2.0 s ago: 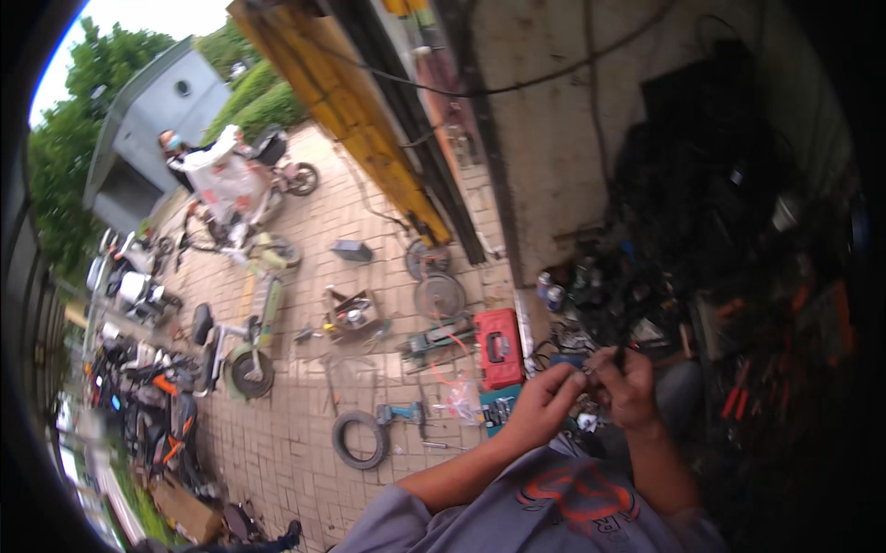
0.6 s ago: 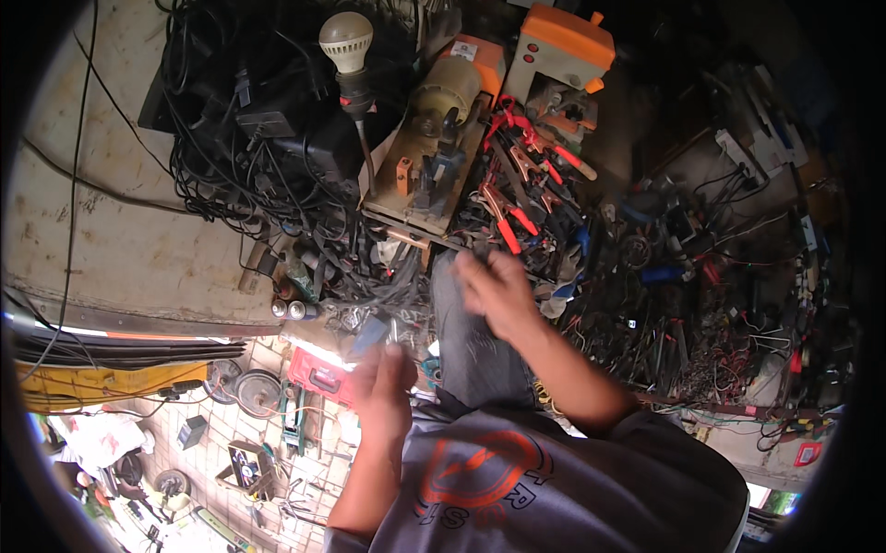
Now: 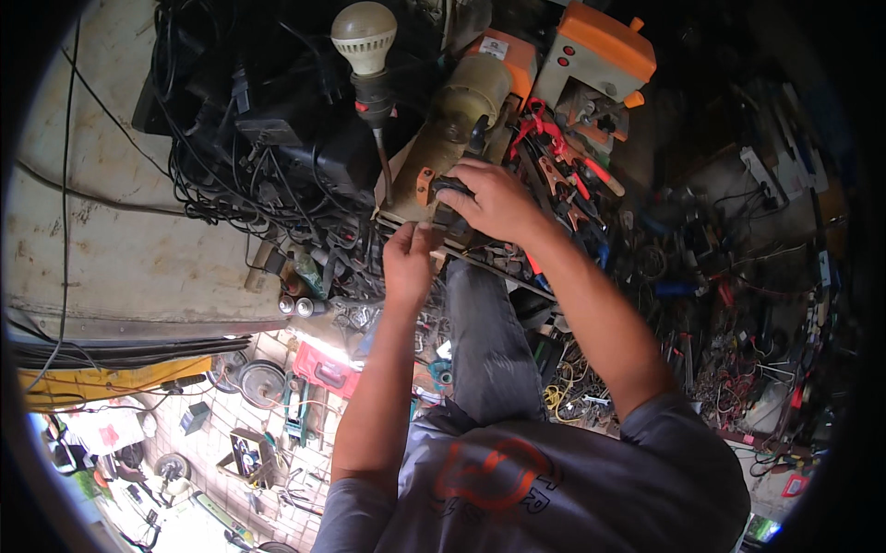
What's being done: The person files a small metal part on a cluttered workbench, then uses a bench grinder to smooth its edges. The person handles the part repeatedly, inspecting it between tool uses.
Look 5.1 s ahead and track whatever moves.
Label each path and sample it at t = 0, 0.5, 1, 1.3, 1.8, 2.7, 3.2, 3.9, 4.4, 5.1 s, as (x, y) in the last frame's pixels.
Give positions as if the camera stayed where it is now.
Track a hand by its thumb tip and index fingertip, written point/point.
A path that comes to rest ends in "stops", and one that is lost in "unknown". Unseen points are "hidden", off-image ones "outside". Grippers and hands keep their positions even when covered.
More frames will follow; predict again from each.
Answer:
silver keys on a ring: (419, 228) (390, 334) (347, 399) (346, 409) (332, 399) (351, 390) (375, 361) (415, 226) stops
key with black plastic head: (450, 185) (452, 304) (426, 367) (412, 375) (406, 381) (426, 373) (436, 340) (465, 227) stops
left hand: (421, 223)/(434, 238) (387, 350)/(409, 348) (348, 419)/(377, 403) (350, 421)/(377, 408) (336, 415)/(361, 400) (353, 411)/(377, 398) (373, 378)/(397, 369) (415, 229)/(429, 238) (425, 229)/(438, 242) (421, 232)/(432, 247)
right hand: (441, 191)/(450, 181) (407, 329)/(403, 328) (369, 398)/(384, 397) (352, 405)/(365, 403) (350, 401)/(347, 400) (371, 399)/(367, 395) (391, 360)/(393, 369) (429, 231)/(433, 239) stops

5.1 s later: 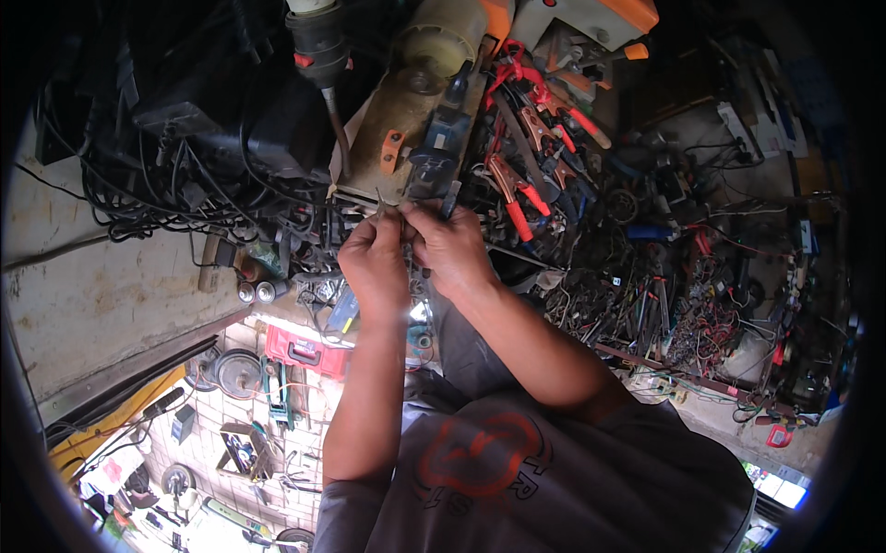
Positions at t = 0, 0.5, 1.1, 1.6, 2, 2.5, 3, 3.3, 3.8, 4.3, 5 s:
silver keys on a ring: (388, 206) (388, 205) (389, 207) (393, 205) (396, 193) (399, 194) (398, 192) (400, 190) (375, 193) (420, 90) (426, 127)
key with black plastic head: (450, 200) (467, 203) (456, 167) (465, 157) (468, 157) (477, 154) (448, 153) (426, 157) (530, 119) hidden hidden
single small metal key: hidden (412, 213) (407, 154) stops
left hand: (391, 209)/(406, 224) (386, 206)/(402, 220) (388, 208)/(403, 213) (389, 201)/(411, 220) (393, 192)/(415, 206) (394, 193)/(414, 204) (397, 190)/(415, 202) (397, 190)/(415, 202) (374, 200)/(384, 214) (422, 95)/(427, 102) (429, 135)/(427, 128)
right hand: (407, 204)/(407, 217) (423, 198)/(424, 210) (425, 166)/(430, 154) (427, 168)/(428, 158) (427, 167)/(427, 158) (428, 170)/(438, 145) (423, 163)/(441, 144) (433, 164)/(424, 139) (515, 115)/(529, 108) (427, 69)/(426, 78) (456, 80)/(463, 69)

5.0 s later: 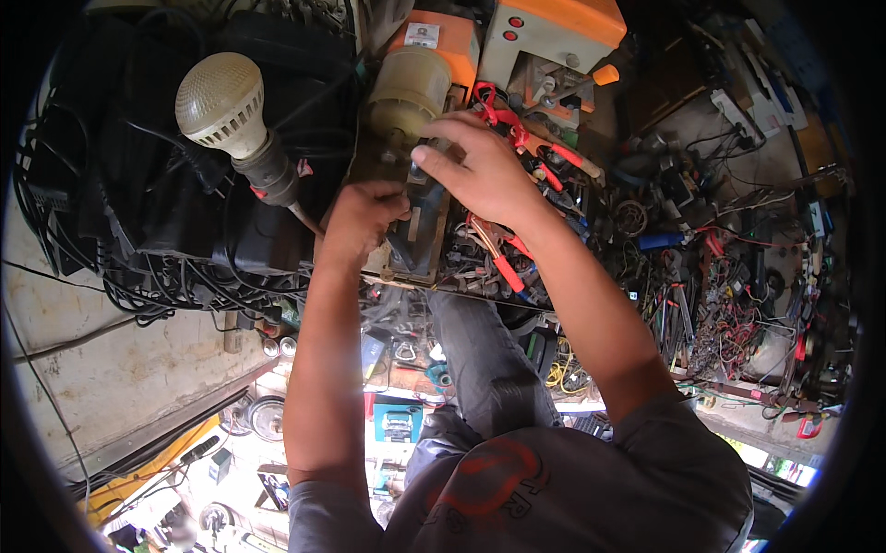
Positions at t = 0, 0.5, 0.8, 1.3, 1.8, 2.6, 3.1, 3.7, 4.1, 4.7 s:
silver keys on a ring: (406, 195) (405, 194) (407, 190) (410, 191) hidden hidden hidden (416, 175) stops
black clamp wing knob: (431, 144) (424, 149) (422, 152) (418, 147) (449, 148) (436, 122) (445, 127) (436, 130) (440, 134) (449, 139)
left hand: (409, 204)/(408, 194) (410, 199)/(411, 188) (408, 200)/(410, 189) (410, 198)/(412, 189) (419, 280)/(382, 202) (402, 265)/(384, 222) (398, 240)/(383, 206) (414, 174)/(410, 195) (416, 173)/(418, 191) (415, 173)/(419, 193)
right hand: (419, 154)/(427, 136) (412, 165)/(413, 143) (416, 171)/(416, 149) (411, 156)/(419, 142) (442, 148)/(441, 145) (428, 118)/(430, 114) (418, 129)/(445, 124) (416, 138)/(447, 141) (438, 169)/(446, 133) (439, 179)/(441, 145)

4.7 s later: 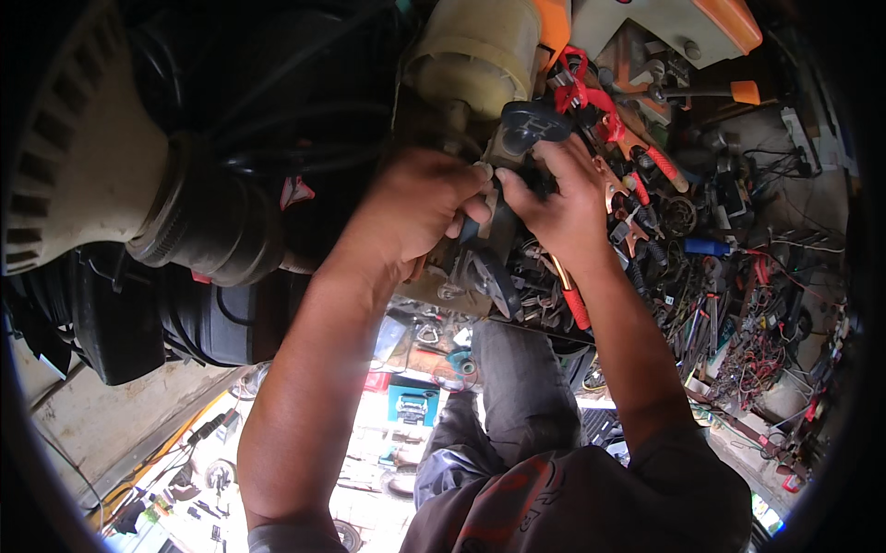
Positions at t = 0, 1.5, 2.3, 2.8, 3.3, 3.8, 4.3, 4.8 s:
right hand: (509, 177)/(520, 132) (523, 126)/(529, 92) (524, 161)/(521, 103) (532, 176)/(517, 124) (526, 136)/(522, 111) (513, 143)/(518, 117) (550, 166)/(514, 112) (551, 169)/(523, 101)

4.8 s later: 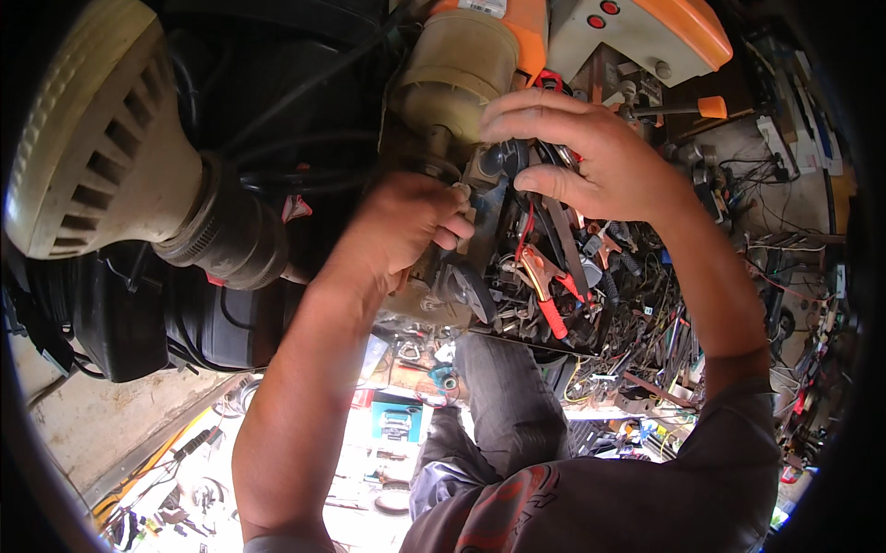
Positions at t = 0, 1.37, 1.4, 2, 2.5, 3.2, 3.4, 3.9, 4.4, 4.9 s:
black clamp wing knob: (511, 156) (500, 162) (500, 162) (500, 160) (485, 162) (470, 134) stops
left hand: (467, 191)/(466, 213) (461, 194)/(462, 209) (461, 194)/(463, 208) (460, 194)/(461, 210) (456, 194)/(456, 208) (398, 312)/(389, 292) (414, 319)/(395, 287) (465, 295)/(429, 240) (472, 295)/(447, 237) (457, 303)/(420, 227)
right hand: (526, 188)/(500, 126) (520, 186)/(498, 147) (519, 186)/(498, 147) (513, 184)/(502, 140) (495, 187)/(503, 147) (513, 199)/(520, 184) (513, 172)/(519, 164) (509, 135)/(507, 136) (494, 123)/(491, 133) (511, 119)/(502, 122)

